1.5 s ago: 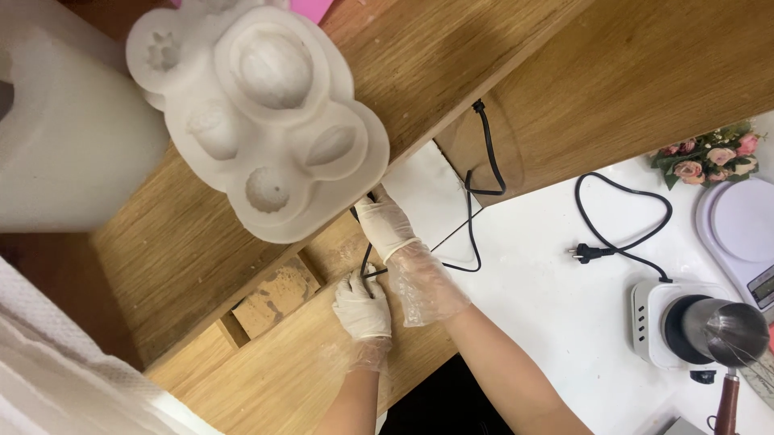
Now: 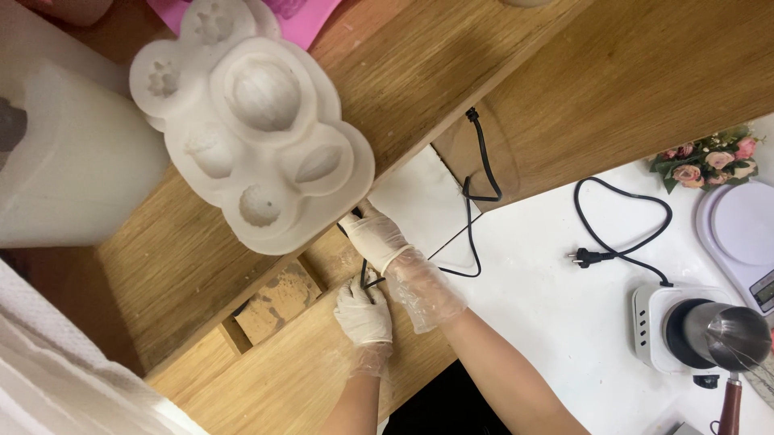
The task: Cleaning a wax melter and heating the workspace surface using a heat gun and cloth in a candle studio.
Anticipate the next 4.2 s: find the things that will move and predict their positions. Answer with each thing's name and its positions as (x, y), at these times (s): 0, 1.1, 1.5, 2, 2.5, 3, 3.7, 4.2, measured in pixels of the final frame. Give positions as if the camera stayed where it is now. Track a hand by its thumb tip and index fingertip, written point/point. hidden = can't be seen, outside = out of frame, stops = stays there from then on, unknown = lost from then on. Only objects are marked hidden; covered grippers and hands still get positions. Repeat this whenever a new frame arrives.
black heat gun with red nozzle: (359, 214) (393, 212) (401, 230) (429, 268) (506, 317) (484, 332) (494, 346) (488, 348)
small white wiping cloth: (369, 277) (365, 273) (384, 283) (378, 286) (360, 172) (372, 167) (327, 157) (403, 241)
left hand: (371, 288)/(359, 276) (366, 281)/(360, 272) (389, 306)/(379, 282) (382, 291)/(379, 284) (371, 188)/(374, 179) (367, 192)/(376, 172) (330, 178)/(337, 175) (379, 265)/(405, 237)
right hand: (333, 207)/(349, 189) (393, 237)/(397, 213) (413, 238)/(408, 214) (454, 274)/(435, 250) (533, 338)/(513, 316) (517, 369)/(502, 344) (533, 390)/(517, 360) (530, 387)/(509, 359)

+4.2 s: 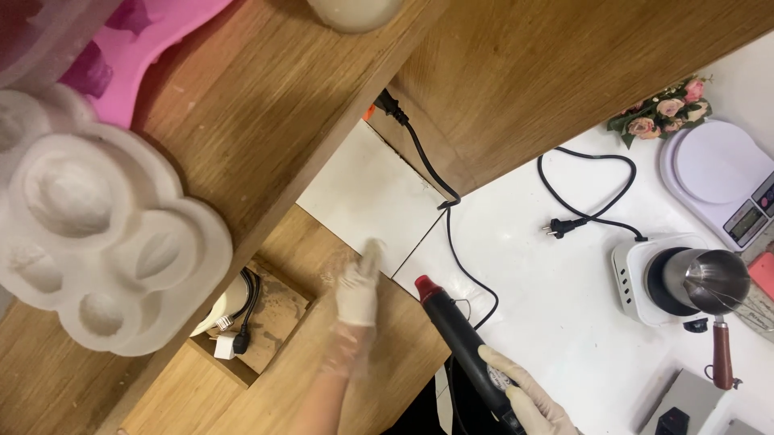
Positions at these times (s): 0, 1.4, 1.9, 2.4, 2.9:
black heat gun with red nozzle: (466, 347) (415, 330) (434, 337) (442, 337) (430, 320)
small white wiping cloth: (374, 248) (347, 263) (375, 264) (360, 243) (360, 263)
left hand: (355, 276)/(374, 245) (344, 282)/(347, 260) (353, 296)/(381, 265) (350, 268)/(363, 240) (346, 293)/(361, 259)
right hand: (510, 381)/(489, 354) (439, 347)/(423, 327) (459, 351)/(443, 335) (471, 354)/(451, 334) (455, 337)/(437, 316)

